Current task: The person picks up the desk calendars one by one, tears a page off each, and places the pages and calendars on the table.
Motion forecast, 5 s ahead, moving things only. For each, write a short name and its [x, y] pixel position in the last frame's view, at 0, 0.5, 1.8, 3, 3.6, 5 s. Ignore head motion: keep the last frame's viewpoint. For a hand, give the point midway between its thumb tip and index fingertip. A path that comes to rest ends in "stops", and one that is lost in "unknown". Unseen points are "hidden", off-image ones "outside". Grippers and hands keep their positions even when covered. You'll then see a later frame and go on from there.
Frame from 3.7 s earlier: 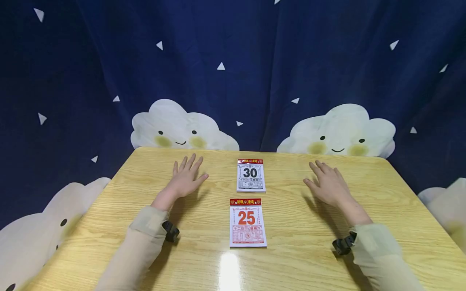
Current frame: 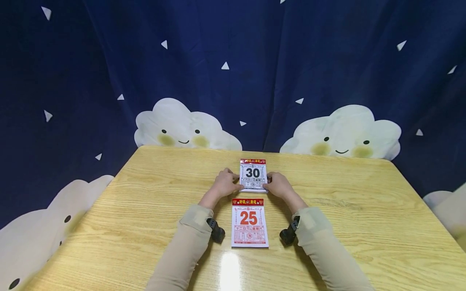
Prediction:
tear-off calendar with red header: [253, 175] [255, 174] [255, 167] [256, 161] stops
calendar page with black 30: [253, 177] [255, 176] [255, 169] [256, 164] stops
left hand: [243, 181] [244, 179] [243, 172] [242, 165] stops
right hand: [266, 182] [269, 180] [270, 174] [272, 167] [259, 180] [258, 180]

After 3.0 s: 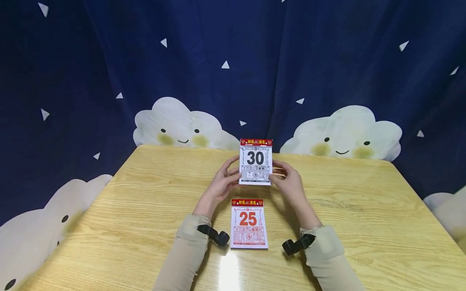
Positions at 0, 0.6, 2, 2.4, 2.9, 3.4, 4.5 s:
calendar page with black 30: [256, 164] [256, 164] [256, 164] [255, 160] [257, 157] [264, 155] [272, 156]
right hand: [272, 168] [258, 180] [257, 180] [262, 172] [272, 156] [278, 150] [283, 143]

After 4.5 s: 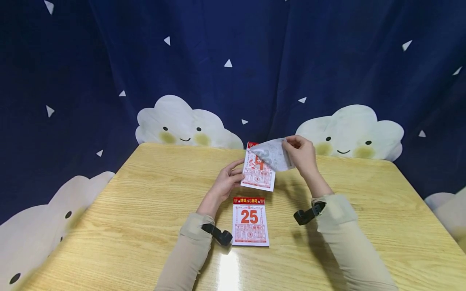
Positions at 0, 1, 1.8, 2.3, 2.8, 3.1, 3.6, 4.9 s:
tear-off calendar with red header: [259, 169] [250, 160] [249, 161] [249, 163] [248, 168] [248, 171] [250, 173] [249, 175]
calendar page with black 30: [274, 154] [276, 145] [288, 142] [293, 148] [297, 154] [302, 155] [289, 167] [283, 177]
left hand: [246, 167] [238, 164] [236, 164] [236, 166] [236, 169] [237, 171] [239, 173] [238, 177]
right hand: [285, 142] [296, 140] [311, 138] [312, 142] [314, 146] [317, 147] [301, 163] [275, 187]

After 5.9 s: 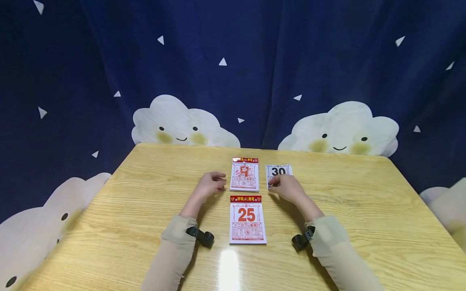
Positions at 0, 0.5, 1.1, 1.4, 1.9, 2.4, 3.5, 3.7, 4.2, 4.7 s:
tear-off calendar with red numerals: [247, 219] [247, 219] [248, 219] [247, 219] [247, 211] [250, 198] [257, 174] stops
calendar page with red 25: [247, 222] [247, 222] [247, 222] [247, 222] [247, 214] [250, 201] [257, 178] stops
left hand: [228, 179] [228, 188] [234, 199] [235, 198] [234, 188] [235, 176] [244, 173] stops
right hand: [270, 187] [268, 193] [265, 203] [264, 204] [262, 198] [263, 192] [273, 169] [264, 178] [256, 194] [257, 190]

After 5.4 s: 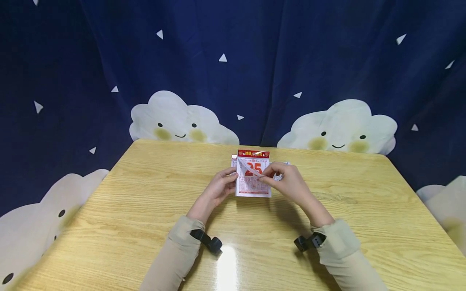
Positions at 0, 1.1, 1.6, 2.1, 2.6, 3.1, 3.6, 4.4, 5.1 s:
tear-off calendar with red numerals: [253, 174] [256, 180] [256, 178] [256, 178] [256, 180] [258, 181] [260, 181] [260, 183] [251, 175]
calendar page with red 25: [253, 173] [270, 163] [271, 164] [273, 162] [276, 161] [278, 162] [279, 163] [279, 163] [288, 154]
right hand: [263, 179] [281, 153] [284, 153] [287, 152] [288, 151] [290, 151] [291, 152] [292, 152] [307, 151]

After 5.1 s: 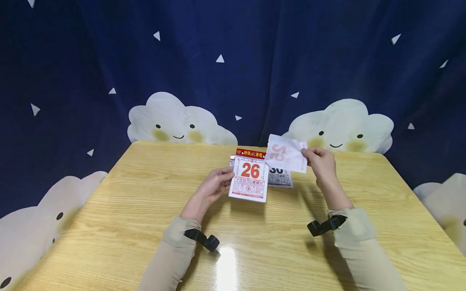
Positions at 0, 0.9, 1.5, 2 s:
tear-off calendar with red numerals: [250, 175] [242, 176] [241, 192] [240, 206]
calendar page with red 25: [286, 154] [307, 161] [291, 186] [283, 197]
left hand: [238, 172] [230, 173] [231, 187] [231, 200]
right hand: [305, 151] [318, 154] [297, 182] [287, 204]

